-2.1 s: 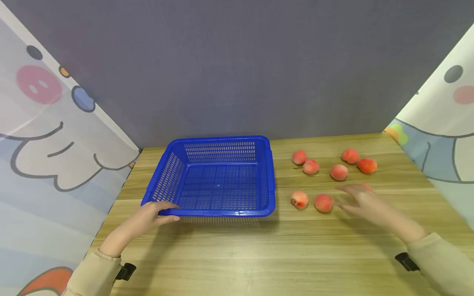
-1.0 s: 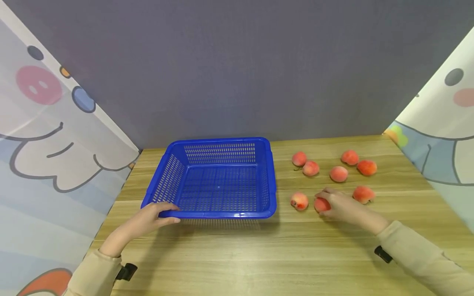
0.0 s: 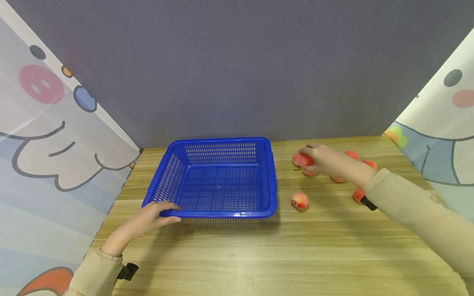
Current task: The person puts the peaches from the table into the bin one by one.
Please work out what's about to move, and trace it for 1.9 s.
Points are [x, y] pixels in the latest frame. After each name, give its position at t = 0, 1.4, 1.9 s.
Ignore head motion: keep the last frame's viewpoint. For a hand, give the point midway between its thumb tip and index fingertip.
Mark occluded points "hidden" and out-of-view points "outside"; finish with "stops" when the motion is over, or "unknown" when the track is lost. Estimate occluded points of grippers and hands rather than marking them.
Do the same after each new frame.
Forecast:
pink-red peach: [307, 160] [220, 152] [206, 166]
right hand: [304, 162] [216, 154] [202, 170]

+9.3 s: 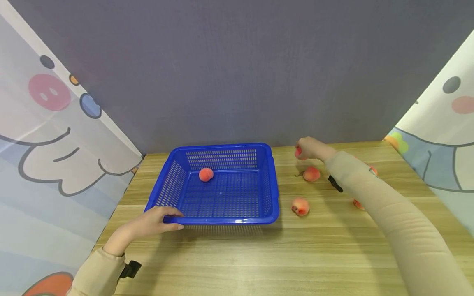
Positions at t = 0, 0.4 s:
pink-red peach: [301, 152] [294, 144]
right hand: [302, 155] [295, 146]

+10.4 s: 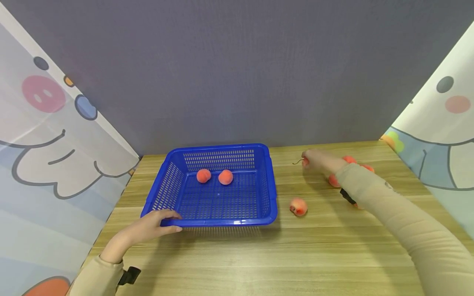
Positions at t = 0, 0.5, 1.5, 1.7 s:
pink-red peach with a stem: [308, 163] [303, 149] [267, 139] hidden
right hand: [308, 164] [303, 152] [265, 139] unknown

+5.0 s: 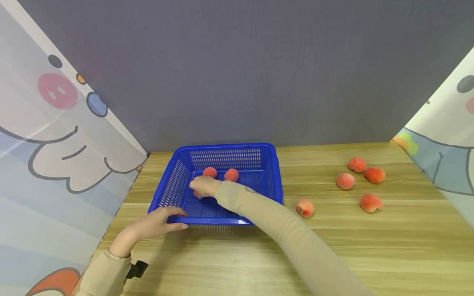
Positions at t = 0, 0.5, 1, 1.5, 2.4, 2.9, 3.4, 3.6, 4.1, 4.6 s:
right hand: [193, 198] [192, 197] [189, 196] [186, 186] [218, 166] [242, 160] [272, 157] [288, 162] [303, 178] [303, 200]

